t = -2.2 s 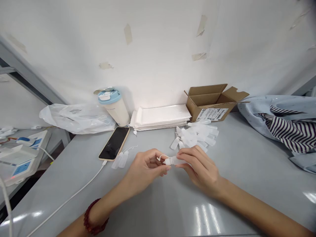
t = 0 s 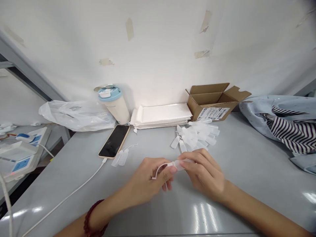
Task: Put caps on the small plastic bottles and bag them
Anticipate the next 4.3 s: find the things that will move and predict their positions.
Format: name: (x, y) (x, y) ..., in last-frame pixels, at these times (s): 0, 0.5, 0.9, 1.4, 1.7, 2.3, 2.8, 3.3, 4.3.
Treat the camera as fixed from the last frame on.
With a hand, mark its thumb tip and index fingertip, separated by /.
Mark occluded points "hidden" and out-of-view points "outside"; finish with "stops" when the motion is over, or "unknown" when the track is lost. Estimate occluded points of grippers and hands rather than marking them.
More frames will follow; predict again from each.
small translucent plastic bottle: (180, 165) (178, 165) (179, 167) (180, 174) (182, 177) (193, 124) (174, 126) stops
small translucent plastic bottle: (123, 157) (123, 157) (123, 157) (123, 157) (123, 157) (123, 157) (123, 157) (123, 157) (162, 161)
white needle-tip bottle cap: (171, 165) (171, 166) (169, 167) (174, 174) (176, 179) (188, 123) hidden hidden hidden
white needle-tip bottle cap: (135, 130) (135, 130) (135, 130) (135, 130) (135, 130) (136, 131) (137, 133) (136, 133) (149, 142)
left hand: (177, 167)/(172, 182) (176, 168)/(165, 184) (169, 171)/(170, 168) (175, 174)/(164, 191) (178, 185)/(169, 190) (133, 133)/(137, 130) (134, 135)/(140, 134) (138, 134)/(139, 132) (154, 142)/(152, 138)
right hand: (188, 163)/(180, 166) (186, 163)/(178, 164) (177, 173)/(171, 167) (180, 171)/(185, 185) (174, 163)/(193, 179) (197, 127)/(195, 117) (182, 152)/(177, 149) (133, 159)/(138, 163) (161, 162)/(167, 164)

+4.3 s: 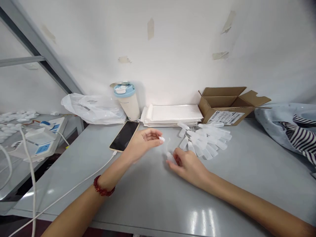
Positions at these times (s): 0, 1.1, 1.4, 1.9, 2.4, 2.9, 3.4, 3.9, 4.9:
small translucent plastic bottle: (171, 159) (190, 160) (192, 158) (192, 160) (191, 162) (190, 160) (193, 164) (195, 165) (195, 167)
white needle-tip bottle cap: (162, 139) (181, 153) (182, 153) (181, 156) (182, 159) (183, 160) (182, 161) (186, 162) hidden
left hand: (164, 140)/(162, 136) (178, 154)/(177, 152) (179, 158)/(179, 150) (178, 157)/(180, 160) (180, 156)/(176, 172) (179, 166)/(181, 165) (180, 160)/(180, 170) (180, 157)/(176, 178) (185, 164)/(175, 182)
right hand: (169, 161)/(175, 164) (186, 163)/(187, 163) (183, 160)/(187, 164) (185, 164)/(186, 161) (185, 166)/(184, 163) (185, 153)/(191, 166) (186, 168)/(184, 162) (187, 171)/(189, 164) (192, 174)/(186, 164)

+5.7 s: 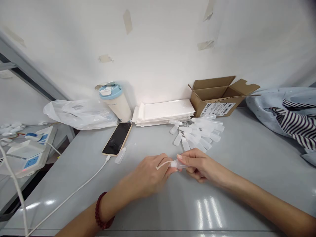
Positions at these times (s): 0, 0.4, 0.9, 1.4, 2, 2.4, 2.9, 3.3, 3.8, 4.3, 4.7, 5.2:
small translucent plastic bottle: (181, 165) (198, 126) hidden hidden hidden hidden hidden hidden hidden hidden hidden hidden
small translucent plastic bottle: (120, 156) (120, 156) (120, 156) (119, 159) (148, 167) (173, 161) (178, 158) (180, 157) (178, 156) (181, 157) (183, 160) (183, 160)
white needle-tip bottle cap: hidden hidden hidden hidden (138, 134) (166, 148) (172, 159) (172, 160) (170, 156) (169, 157) (172, 159) (173, 158)
left hand: (173, 168)/(170, 172) (145, 132)/(147, 132) (138, 124)/(135, 119) unknown
right hand: (176, 156)/(186, 170) (190, 125)/(191, 133) (181, 122)/(184, 121) (124, 161)/(125, 155) (149, 170)/(149, 169) (179, 167)/(171, 166) (188, 166)/(173, 165) (185, 164)/(178, 163) (182, 165)/(174, 155) (183, 162)/(177, 157) (184, 162)/(180, 158) (186, 165)/(181, 164)

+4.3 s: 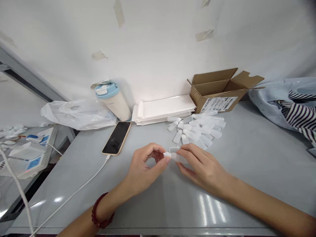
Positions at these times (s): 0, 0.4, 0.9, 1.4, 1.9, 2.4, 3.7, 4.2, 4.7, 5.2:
small translucent plastic bottle: (179, 157) (180, 159) (180, 159) (184, 162) (181, 165) (182, 164) (184, 170) (182, 167) stops
white needle-tip bottle cap: (167, 155) (171, 157) (172, 156) (173, 159) (172, 164) (173, 163) (175, 169) (173, 167) (174, 167) (173, 165)
left hand: (168, 157)/(166, 156) (170, 161)/(170, 159) (173, 158)/(171, 160) (173, 164)/(175, 159) (176, 165)/(176, 169) (175, 160)/(175, 171) (175, 171)/(169, 181) (175, 159)/(166, 185) (174, 170)/(167, 181) (173, 167)/(167, 178)
right hand: (182, 160)/(176, 155) (183, 160)/(179, 156) (185, 163)/(180, 162) (177, 166)/(183, 162) (183, 168)/(177, 167) (182, 167)/(179, 166) (179, 174)/(182, 172) (178, 173)/(177, 167) (182, 169)/(176, 172) (177, 164)/(185, 178)

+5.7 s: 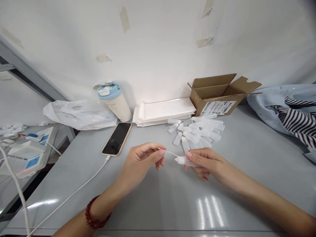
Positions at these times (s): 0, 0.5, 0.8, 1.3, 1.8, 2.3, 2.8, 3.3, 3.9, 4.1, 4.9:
small translucent plastic bottle: (188, 161) (189, 162) (189, 162) (188, 163) (188, 168) (188, 166) (184, 158) (153, 131) stops
small translucent plastic bottle: (186, 145) (186, 145) (186, 145) (186, 145) (186, 145) (186, 145) (186, 145) (186, 145) (186, 147) (184, 150) (191, 158)
white needle-tip bottle cap: (180, 160) (180, 160) (180, 161) (180, 162) (180, 166) (180, 164) (176, 159) (148, 133) stops
left hand: (162, 151)/(165, 152) (168, 160)/(177, 160) (169, 160)/(178, 160) (168, 163)/(179, 162) (170, 168)/(180, 169) (170, 166)/(177, 168) (167, 161)/(171, 165) (146, 134)/(147, 135) (159, 149)/(162, 145) (160, 150)/(162, 140) (168, 160)/(171, 162)
right hand: (186, 151)/(189, 171) (186, 153)/(188, 172) (186, 153)/(187, 173) (185, 154)/(187, 174) (182, 159)/(188, 177) (183, 157)/(189, 175) (186, 146)/(188, 160) (183, 149)/(183, 144) (187, 154)/(183, 151) (189, 157)/(183, 156) (192, 158)/(186, 159)

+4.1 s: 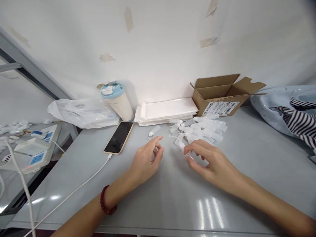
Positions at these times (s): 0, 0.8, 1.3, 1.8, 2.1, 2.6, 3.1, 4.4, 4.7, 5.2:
small translucent plastic bottle: (187, 150) (194, 158) (193, 162) (192, 163) (192, 166) (187, 169) (190, 161) (168, 139) (157, 134) (161, 136)
left hand: (161, 149)/(163, 139) (170, 160)/(172, 162) (170, 162)/(173, 165) (171, 163)/(172, 168) (171, 165)/(170, 172) (166, 167)/(171, 173) (171, 162)/(174, 163) (157, 146)/(157, 148) (151, 140)/(148, 146) (156, 140)/(159, 136)
right hand: (190, 157)/(185, 156) (193, 158)/(188, 159) (193, 163)/(187, 163) (193, 165)/(187, 165) (192, 167)/(186, 166) (187, 171)/(182, 169) (189, 160)/(187, 162) (181, 152)/(176, 139) (179, 155)/(174, 148) (183, 152)/(177, 151)

